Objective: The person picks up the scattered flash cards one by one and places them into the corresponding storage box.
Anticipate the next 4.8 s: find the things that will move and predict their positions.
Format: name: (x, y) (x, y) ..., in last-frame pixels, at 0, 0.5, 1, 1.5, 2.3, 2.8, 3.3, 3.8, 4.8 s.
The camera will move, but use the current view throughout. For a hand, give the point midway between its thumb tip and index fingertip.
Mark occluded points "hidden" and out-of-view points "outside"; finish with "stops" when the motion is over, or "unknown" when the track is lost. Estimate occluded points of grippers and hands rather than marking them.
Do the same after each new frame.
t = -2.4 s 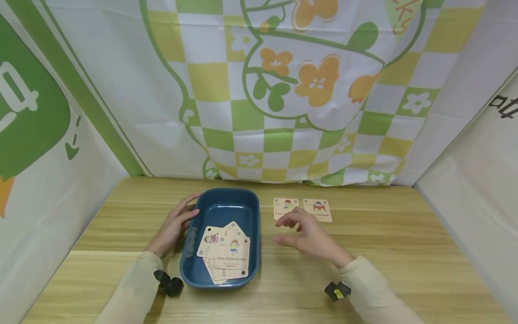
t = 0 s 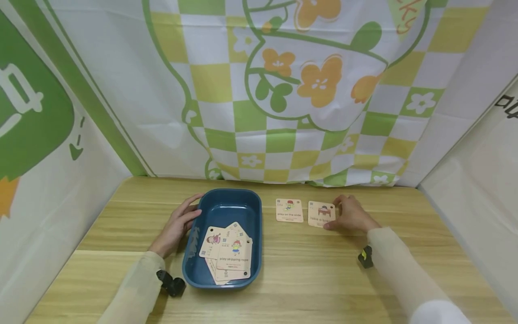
"take a break" flash card: (322, 214) (322, 223) (321, 226) (312, 227) (283, 227) (261, 231) (248, 236) (245, 240) (232, 265)
right hand: (320, 214) (324, 217) (323, 223) (315, 226) (288, 228) (267, 230) (255, 233) (252, 237) (258, 237)

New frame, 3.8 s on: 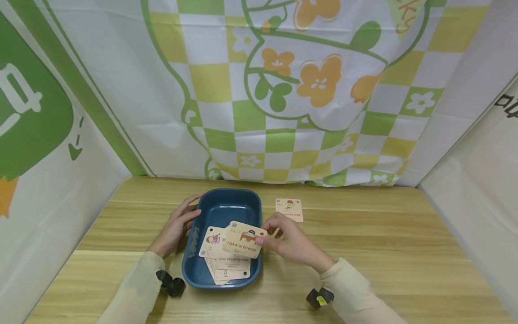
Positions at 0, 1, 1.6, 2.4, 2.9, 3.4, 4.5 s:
"take a break" flash card: (244, 239) (230, 267) stops
"play on the slide" flash card: (289, 210) (289, 210) (289, 210) (289, 210) (289, 211) (290, 214) (296, 217)
right hand: (251, 237) (257, 237) (279, 223) (289, 209) (288, 209) (290, 213) (296, 216)

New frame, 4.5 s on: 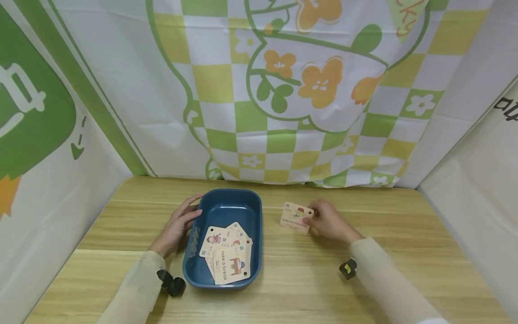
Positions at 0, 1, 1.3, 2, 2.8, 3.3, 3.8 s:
"play on the slide" flash card: (297, 218) (287, 219) (277, 222) (243, 239) (234, 255) stops
right hand: (296, 216) (289, 219) (280, 222) (246, 235) (250, 234) (266, 228) (276, 220)

